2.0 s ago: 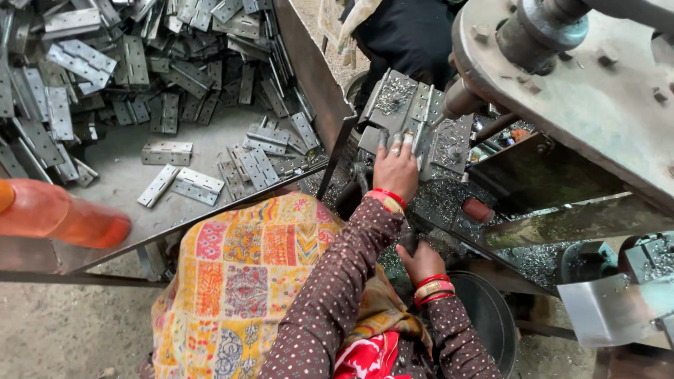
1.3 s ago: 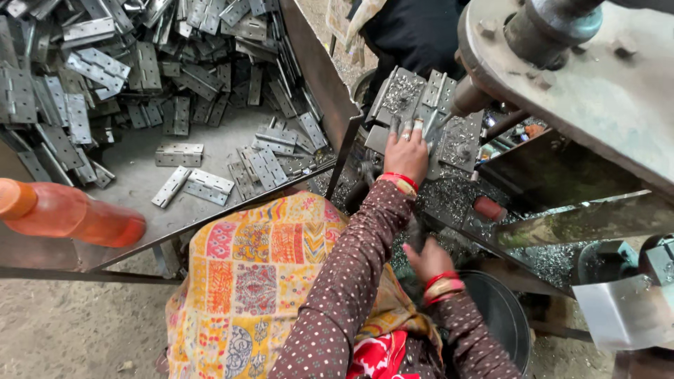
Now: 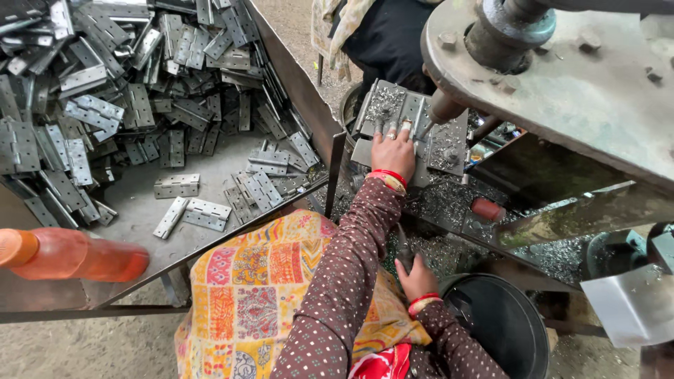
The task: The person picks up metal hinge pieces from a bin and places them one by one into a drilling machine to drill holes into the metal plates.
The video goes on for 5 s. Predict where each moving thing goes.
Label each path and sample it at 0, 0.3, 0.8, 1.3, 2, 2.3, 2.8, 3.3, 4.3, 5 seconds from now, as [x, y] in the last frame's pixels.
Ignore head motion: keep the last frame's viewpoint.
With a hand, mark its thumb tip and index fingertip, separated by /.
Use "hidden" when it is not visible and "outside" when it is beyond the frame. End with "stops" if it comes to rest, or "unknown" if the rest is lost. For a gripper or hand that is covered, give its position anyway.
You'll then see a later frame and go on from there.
drill press lever with black grip: [404, 253] [414, 248] [417, 248] [419, 245] [409, 248] [414, 242] [410, 248] [407, 253] stops
steel hinge: [417, 116] [417, 117] [420, 158] [409, 150] [408, 141] [409, 146] [413, 143] [414, 133] [414, 127] [415, 119]
left hand: [409, 147]/[408, 146] [410, 152]/[409, 153] [427, 188]/[425, 185] [419, 171]/[402, 153] [406, 163]/[402, 154] [404, 167]/[401, 158] [405, 166]/[404, 157] [406, 165]/[402, 157] [403, 155]/[402, 149] [408, 154]/[406, 152]
right hand: [399, 263]/[416, 262] [407, 258]/[422, 256] [409, 257]/[425, 256] [408, 257]/[429, 254] [399, 258]/[417, 255] [406, 256]/[426, 254] [402, 257]/[419, 256] [398, 264]/[413, 265] [396, 261]/[413, 259] [399, 259]/[416, 259]

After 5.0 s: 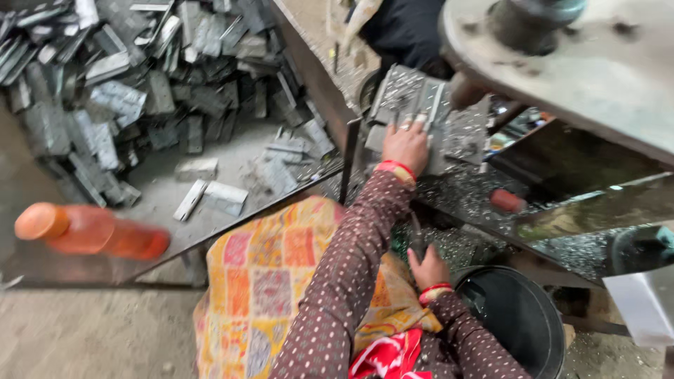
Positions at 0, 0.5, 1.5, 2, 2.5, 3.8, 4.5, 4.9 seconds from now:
drill press lever with black grip: [416, 242] [432, 226] [431, 229] [432, 236] [427, 238] [419, 248] [418, 243] [425, 238]
steel hinge: [278, 176] [278, 176] [289, 165] [426, 146] [427, 134] [432, 115] [435, 103] [421, 148]
left hand: [424, 140]/[422, 138] [296, 170]/[282, 155] [285, 170]/[290, 158] [429, 179]/[441, 159] [420, 157]/[418, 150] [423, 138]/[422, 137] [422, 135]/[421, 136] [419, 184]/[419, 171]
right hand: [410, 247]/[427, 248] [419, 236]/[436, 239] [418, 238]/[439, 241] [420, 243]/[440, 242] [418, 246]/[439, 246] [411, 254]/[426, 254] [408, 249]/[422, 251] [416, 245]/[433, 244]

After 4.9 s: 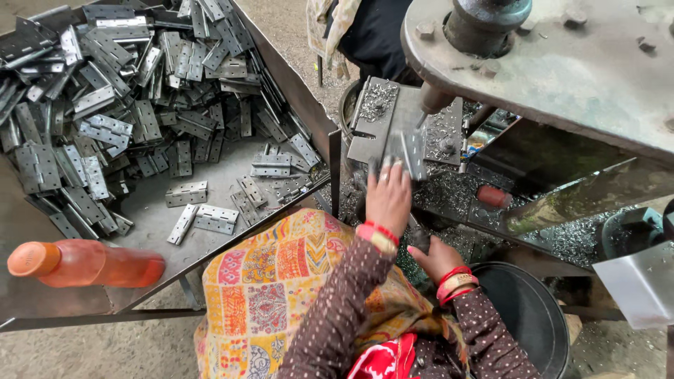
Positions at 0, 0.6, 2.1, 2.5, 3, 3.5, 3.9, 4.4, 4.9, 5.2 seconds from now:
steel hinge: [405, 154] [395, 145] [406, 140] [410, 143] [414, 133] [412, 122] [412, 121] [419, 111] stops
left hand: [404, 189]/[403, 176] [407, 165]/[409, 149] [405, 156]/[400, 154] [403, 162]/[400, 154] [407, 155]/[406, 152] [404, 154]/[403, 151] [401, 156]/[402, 153] [410, 151]/[410, 151] [274, 171]/[272, 156] [273, 176]/[270, 162]
right hand: [410, 249]/[428, 246] [413, 250]/[426, 244] [409, 248]/[429, 246] [404, 256]/[422, 254] [406, 260]/[422, 259] [411, 257]/[431, 255] [407, 258]/[422, 257] [407, 259]/[424, 259] [410, 248]/[421, 252] [412, 245]/[423, 251]

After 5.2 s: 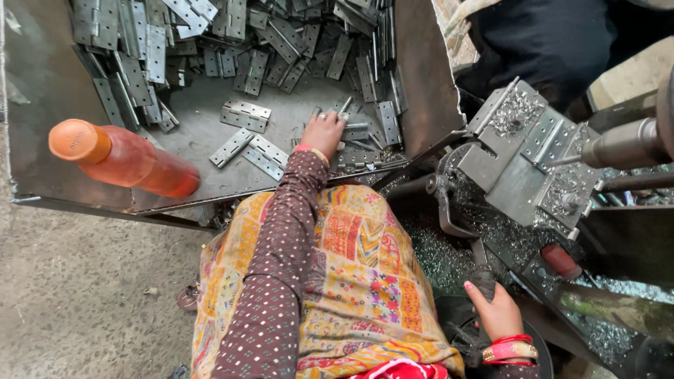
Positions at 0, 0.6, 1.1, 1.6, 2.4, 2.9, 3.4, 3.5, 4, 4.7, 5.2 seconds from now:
drill press lever with black grip: [482, 281] [483, 292] [476, 288] [475, 288] [453, 287] [466, 286] [466, 288] [468, 287] stops
steel hinge: [549, 141] [549, 141] [549, 141] [550, 144] [553, 138] [563, 136] [572, 134] [570, 126] hidden hidden hidden
steel hinge: [340, 114] [417, 149] [549, 232] [540, 195] [546, 191] [554, 185] [561, 186] [560, 176] [562, 177] [552, 195] [587, 234]
left hand: [338, 139]/[342, 121] [388, 168]/[399, 151] [542, 255]/[520, 217] [521, 203]/[517, 190] [524, 199]/[520, 188] [523, 207]/[521, 198] [529, 211]/[523, 200] [527, 201]/[522, 195] [526, 204]/[520, 200] [522, 227]/[520, 219] [573, 256]/[579, 250]
right hand: [467, 285]/[473, 294] [468, 295]/[476, 296] [463, 295]/[472, 291] [462, 296]/[475, 296] [445, 295]/[459, 295] [455, 296]/[466, 299] [453, 294]/[468, 297] [457, 297]/[472, 302] stops

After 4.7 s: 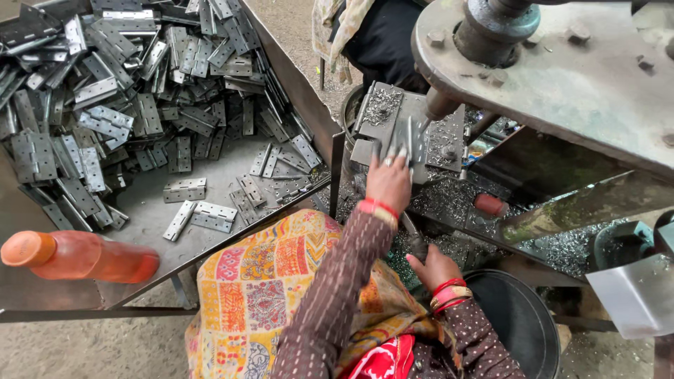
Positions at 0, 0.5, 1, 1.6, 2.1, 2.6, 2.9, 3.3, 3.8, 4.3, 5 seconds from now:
steel hinge: [410, 139] [414, 150] [404, 156] [407, 136] [412, 132] [415, 127] [415, 122] [416, 122] [416, 111] stops
steel hinge: [252, 191] [252, 191] [252, 191] [252, 191] [252, 191] [252, 191] [252, 191] [252, 191] [252, 191] [252, 191] [245, 179]
left hand: [406, 171]/[406, 166] [424, 171]/[424, 165] [407, 180]/[398, 160] [401, 161]/[398, 152] [406, 152]/[404, 148] [407, 152]/[405, 150] [405, 158]/[404, 156] [406, 152]/[404, 154] [409, 144]/[407, 146] [282, 183]/[274, 171] [250, 175]/[238, 174]
right hand: [409, 257]/[430, 255] [409, 253]/[428, 253] [409, 253]/[428, 252] [400, 254]/[416, 253] [401, 256]/[416, 258] [406, 258]/[423, 258] [403, 256]/[416, 256] [406, 256]/[425, 256] [404, 257]/[420, 256] [412, 252]/[429, 257] [409, 245]/[425, 249]

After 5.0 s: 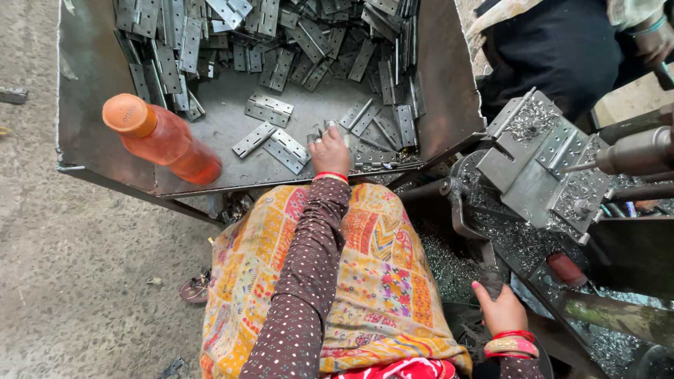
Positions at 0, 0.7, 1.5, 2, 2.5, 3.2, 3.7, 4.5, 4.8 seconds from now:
drill press lever with black grip: [490, 280] [491, 280] [482, 287] [479, 286] [470, 291] [474, 288] [471, 292] [483, 293] [487, 289]
steel hinge: [335, 137] [337, 130] [544, 209] [549, 191] [553, 192] [557, 178] [560, 178] [545, 207] [548, 241]
left hand: [342, 136]/[331, 129] [333, 137]/[326, 122] [544, 236]/[530, 211] [537, 212]/[535, 199] [536, 213]/[535, 200] [539, 201]/[538, 193] [539, 206]/[537, 198] [531, 241]/[532, 229] [555, 258]/[565, 246]
right hand: [474, 285]/[484, 295] [475, 284]/[484, 293] [470, 292]/[485, 296] [468, 292]/[482, 297] [459, 293]/[474, 301] [462, 297]/[477, 304] [459, 294]/[476, 301] [472, 298]/[480, 300] [476, 294]/[484, 298]

